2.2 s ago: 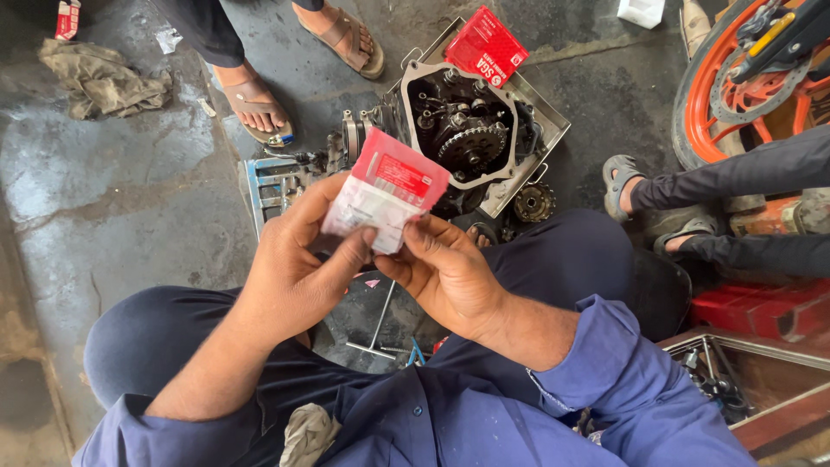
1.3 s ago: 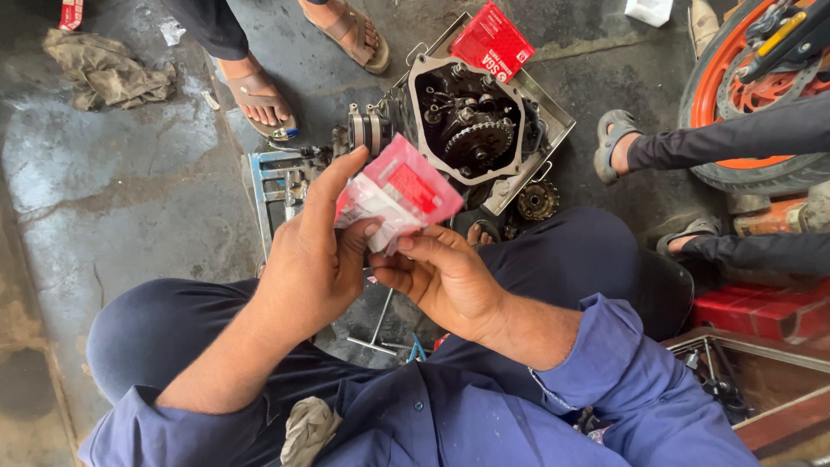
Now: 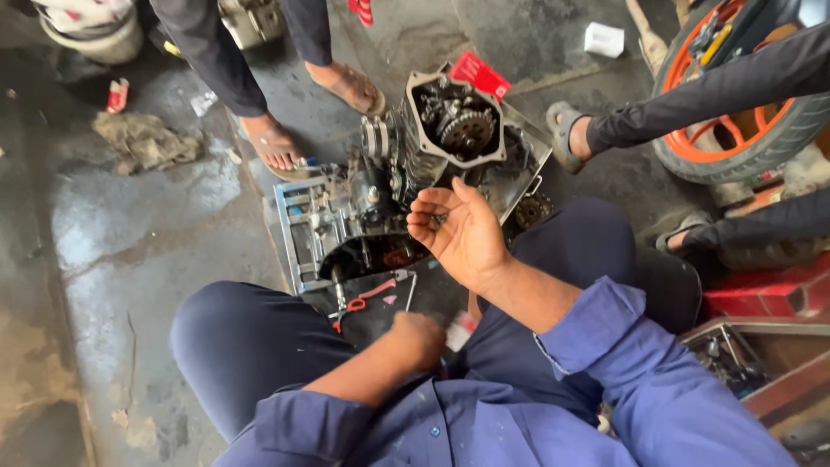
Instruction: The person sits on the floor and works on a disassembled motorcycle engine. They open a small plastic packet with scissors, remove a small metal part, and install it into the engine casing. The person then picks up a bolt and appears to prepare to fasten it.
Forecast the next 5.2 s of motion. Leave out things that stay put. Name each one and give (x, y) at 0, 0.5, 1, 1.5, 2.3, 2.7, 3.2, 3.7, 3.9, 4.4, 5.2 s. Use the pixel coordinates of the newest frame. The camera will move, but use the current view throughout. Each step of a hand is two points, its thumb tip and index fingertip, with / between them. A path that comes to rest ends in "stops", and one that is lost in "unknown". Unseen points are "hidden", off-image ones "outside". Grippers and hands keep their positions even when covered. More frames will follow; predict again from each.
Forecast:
left hand: (436, 363)/(433, 352) (434, 347)/(435, 333) (416, 311)/(420, 290) (404, 260)/(440, 265) (361, 250)/(402, 256) (354, 246)/(418, 244) (345, 243)/(415, 230) (346, 243)/(417, 234) (347, 242)/(415, 232) (347, 242)/(412, 233) (351, 248)/(420, 235)
right hand: (463, 182)/(428, 199) (418, 202)/(391, 225) (404, 297)/(387, 294) (430, 302)/(418, 298) (411, 299)/(402, 294) (433, 274)/(414, 259) (427, 280)/(423, 265) (425, 276)/(417, 261) (421, 273)/(412, 258) (423, 280)/(412, 267) (416, 277)/(415, 269)

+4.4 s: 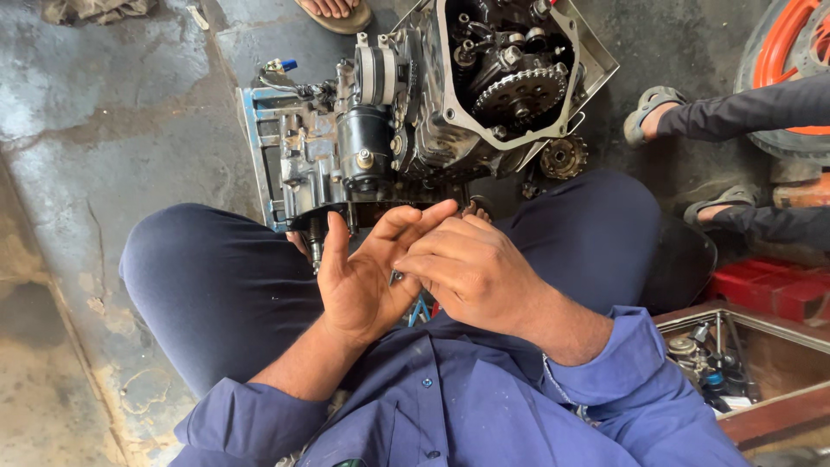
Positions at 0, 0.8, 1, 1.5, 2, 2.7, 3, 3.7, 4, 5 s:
small metal screws and nuts: (394, 275) (391, 270) (391, 268) (396, 262) (408, 251) stops
left hand: (325, 211)/(412, 215) (330, 223)/(422, 216) (330, 220)/(418, 216) (358, 215)/(406, 222) (409, 258)/(404, 240) (405, 257)/(404, 243) (403, 255)/(401, 244) (398, 256)/(394, 242) stops
right hand: (417, 277)/(404, 264) (408, 271)/(409, 264) (404, 267)/(410, 260) (408, 260)/(411, 247) (425, 247)/(420, 245) (416, 252)/(421, 252) (414, 254)/(424, 242) (421, 243)/(409, 239) (417, 247)/(413, 225) (421, 253)/(418, 221)

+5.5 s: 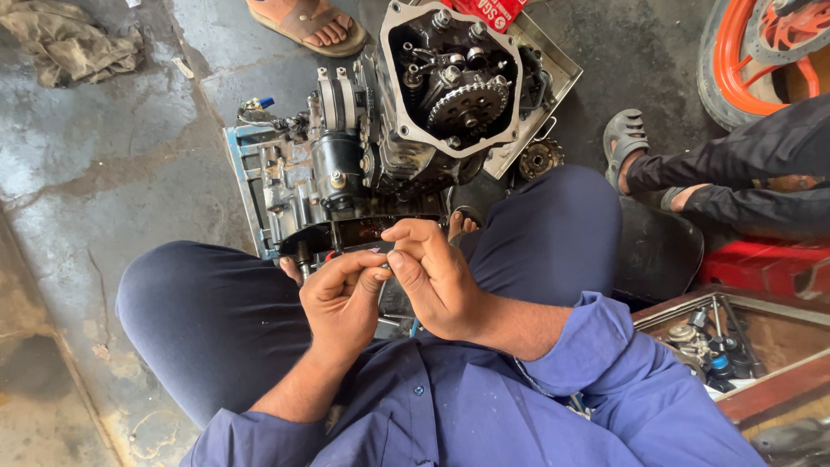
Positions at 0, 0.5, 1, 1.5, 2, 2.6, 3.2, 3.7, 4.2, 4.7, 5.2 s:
small metal screws and nuts: (385, 265) (385, 267) (378, 265) (382, 267) (397, 260) (409, 241) (369, 277) (365, 281) (393, 245) (393, 256) (396, 258)
left hand: (383, 268)/(379, 256) (380, 271)/(376, 259) (374, 270)/(368, 261) (378, 270)/(371, 261) (395, 263)/(393, 255) (365, 234)/(399, 228) (287, 231)/(366, 211) (300, 236)/(379, 218) (389, 252)/(406, 245) (385, 263)/(394, 262) (391, 265)/(399, 259)
right hand: (396, 257)/(390, 231) (399, 269)/(400, 236) (388, 263)/(391, 230) (396, 271)/(402, 230) (403, 255)/(404, 225) (422, 228)/(401, 213) (381, 287)/(371, 266) (373, 291)/(369, 274) (393, 251)/(394, 238) (402, 255)/(396, 242) (402, 257)/(389, 250)

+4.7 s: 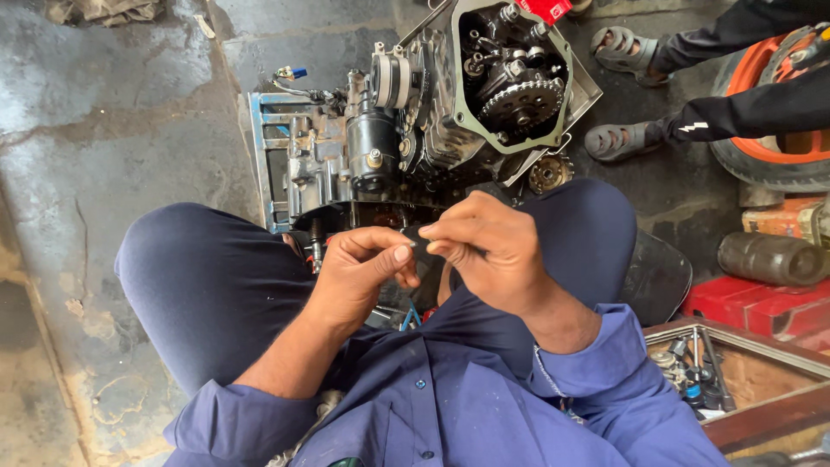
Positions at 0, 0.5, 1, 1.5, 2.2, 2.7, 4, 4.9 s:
small metal screws and nuts: (416, 244) (419, 246) (424, 236) (427, 243) (400, 236) (400, 228) (392, 230) (391, 235)
left hand: (404, 251)/(412, 251) (412, 253)/(420, 247) (416, 256)/(416, 240) (433, 275)/(432, 257) (389, 240)/(388, 229) (384, 233)/(384, 221) (390, 241)/(391, 230) (394, 250)/(390, 238)
right hand: (430, 243)/(427, 229) (426, 246)/(416, 236) (426, 242)/(435, 235) (428, 226)/(441, 233) (404, 254)/(422, 245) (388, 250)/(417, 245) (399, 236)/(417, 240) (396, 236)/(418, 243)

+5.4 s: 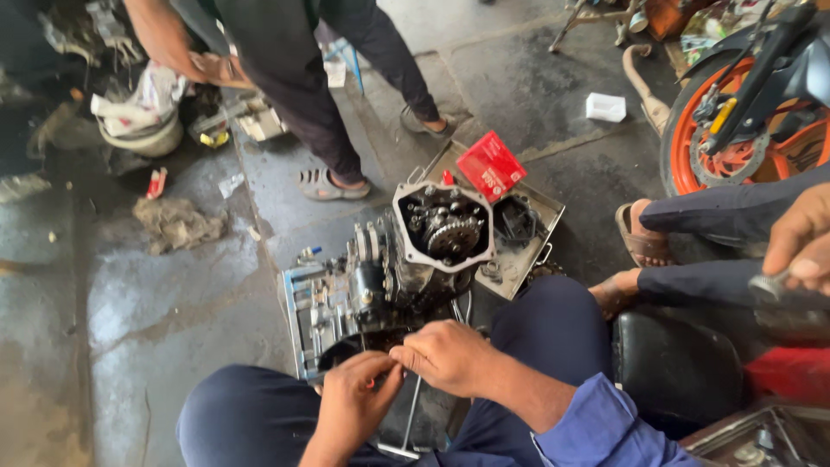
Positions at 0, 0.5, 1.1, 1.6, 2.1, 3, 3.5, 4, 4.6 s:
left hand: (400, 369)/(395, 361) (405, 377)/(399, 366) (407, 382)/(402, 368) (417, 384)/(412, 374) (409, 377)/(407, 364) (386, 378)/(378, 369) (395, 382)/(389, 369) (402, 382)/(395, 370) (402, 385)/(400, 379)
right hand: (393, 353)/(416, 362) (409, 370)/(425, 360) (412, 367)/(428, 364) (411, 365)/(429, 368) (414, 356)/(427, 356) (389, 368)/(406, 365) (395, 367)/(411, 363) (400, 369)/(416, 366) (401, 371)/(418, 370)

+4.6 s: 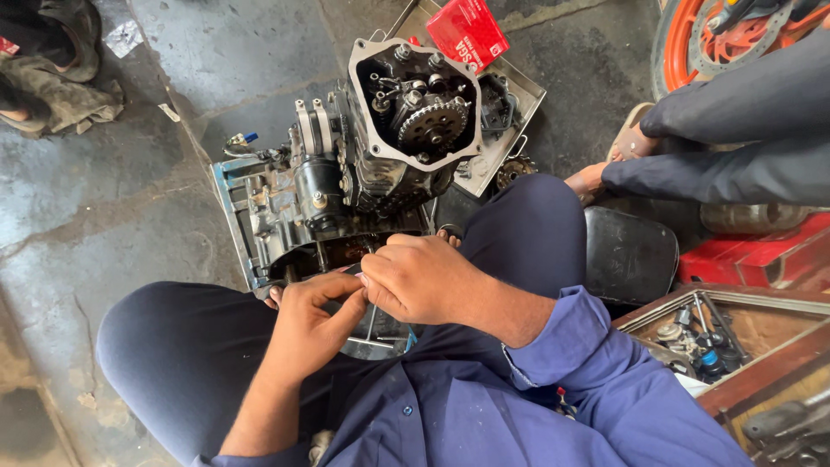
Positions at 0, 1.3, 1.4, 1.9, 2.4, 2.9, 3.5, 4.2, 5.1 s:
left hand: (366, 296)/(364, 290) (368, 288)/(367, 285) (367, 288)/(365, 284) (366, 287)/(365, 283) (360, 282)/(357, 280) (359, 281)/(350, 275) (363, 280)/(356, 265) stops
right hand: (365, 283)/(384, 281) (367, 281)/(387, 278) (367, 281)/(385, 278) (363, 281)/(380, 278) (366, 277)/(384, 275) (362, 270)/(374, 264) (362, 270)/(370, 263) (367, 269)/(377, 262) (366, 268)/(377, 266)

